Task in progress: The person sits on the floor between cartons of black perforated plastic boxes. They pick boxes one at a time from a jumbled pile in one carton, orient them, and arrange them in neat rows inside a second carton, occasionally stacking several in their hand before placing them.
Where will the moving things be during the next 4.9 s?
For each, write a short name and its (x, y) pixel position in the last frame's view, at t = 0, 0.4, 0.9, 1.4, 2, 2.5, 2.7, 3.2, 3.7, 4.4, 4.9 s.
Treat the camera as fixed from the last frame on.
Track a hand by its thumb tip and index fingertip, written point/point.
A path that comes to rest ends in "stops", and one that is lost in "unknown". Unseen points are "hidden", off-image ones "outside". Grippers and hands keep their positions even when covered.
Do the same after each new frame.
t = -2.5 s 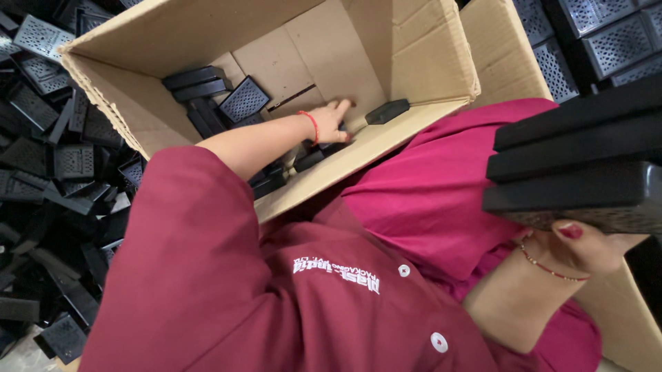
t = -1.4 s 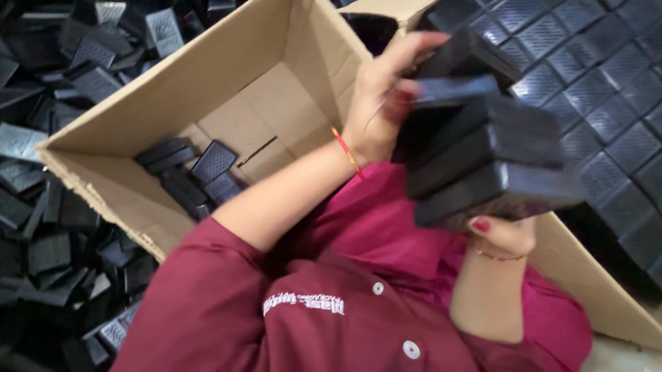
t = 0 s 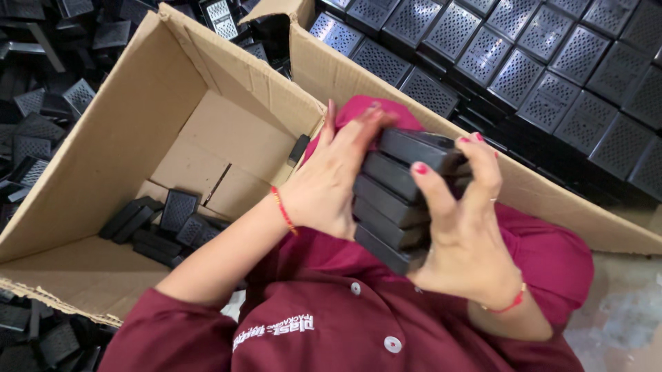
stack of black perforated plastic boxes: (401, 198) (376, 194) (404, 197) (597, 168) (554, 192) (515, 181) (498, 170) (498, 184) (481, 179) stops
black perforated plastic box: hidden hidden hidden hidden hidden hidden (461, 152) (461, 152) (461, 152) (461, 152) (477, 153)
left hand: (384, 247)/(379, 111) (363, 237)/(393, 169) (369, 253)/(390, 160) (408, 213)/(420, 132) (391, 188)/(402, 179) (391, 185)/(405, 172) (385, 180)/(404, 171) (397, 181)/(410, 164) (452, 122)/(454, 121) (446, 145)/(443, 141) (445, 146)/(455, 136)
right hand: (393, 240)/(419, 165) (360, 230)/(403, 164) (393, 248)/(441, 170) (601, 177)/(623, 135) (574, 202)/(579, 169) (534, 183)/(516, 185) (507, 168)/(488, 175) (506, 182)/(500, 179) (493, 175)/(484, 175) stops

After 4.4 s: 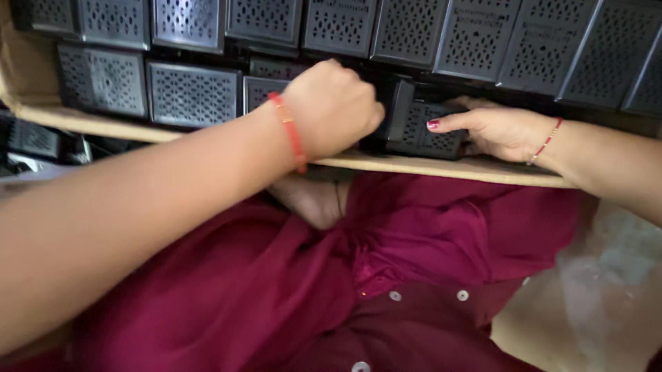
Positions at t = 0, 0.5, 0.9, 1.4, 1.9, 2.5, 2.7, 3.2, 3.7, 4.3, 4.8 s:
stack of black perforated plastic boxes: (431, 128) (431, 122) (437, 117) (430, 115) (435, 116) (419, 120) (412, 122) (385, 128) (355, 129) (308, 115) (309, 117)
black perforated plastic box: (399, 110) (406, 99) (401, 96) (365, 101) (368, 101) (353, 122) (364, 131) hidden hidden hidden hidden
left hand: (355, 127)/(351, 121) (358, 118)/(367, 95) (352, 115)/(364, 80) (355, 117)/(355, 86) (345, 122)/(353, 64) (299, 132)/(314, 114) (290, 129)/(306, 111) (292, 119)/(297, 102) (356, 135)/(333, 48) (290, 113)/(273, 49) (295, 114)/(274, 52)
right hand: (433, 127)/(428, 112) (434, 118)/(427, 109) (439, 113)/(441, 99) (440, 114)/(438, 106) (447, 128)/(453, 110) (391, 120)/(346, 110) (398, 122)/(359, 113) (455, 148)/(400, 106) (502, 149)/(473, 121) (440, 131)/(476, 122) (436, 122)/(456, 116)

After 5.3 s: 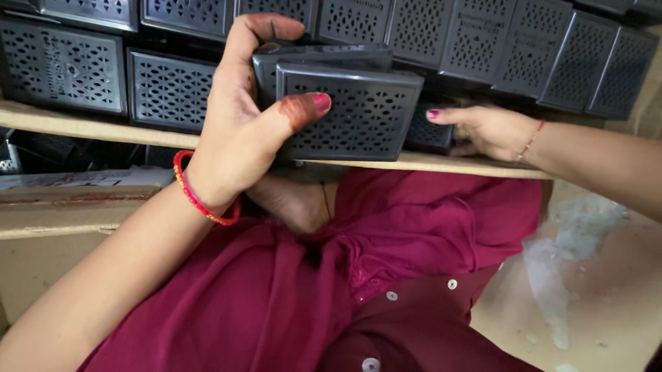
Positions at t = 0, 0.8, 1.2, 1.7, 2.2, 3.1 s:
stack of black perforated plastic boxes: (343, 107) (338, 107) (369, 107) (405, 118) (387, 98) hidden
left hand: (321, 104)/(297, 34) (317, 103)/(289, 34) (353, 96)/(318, 28) (336, 148)/(303, 143) (315, 156)/(304, 106) (118, 344)/(32, 312)
right hand: (437, 121)/(428, 115) (408, 127)/(387, 107) (448, 145)/(422, 85) (429, 132)/(433, 117) (431, 139)/(412, 114) outside

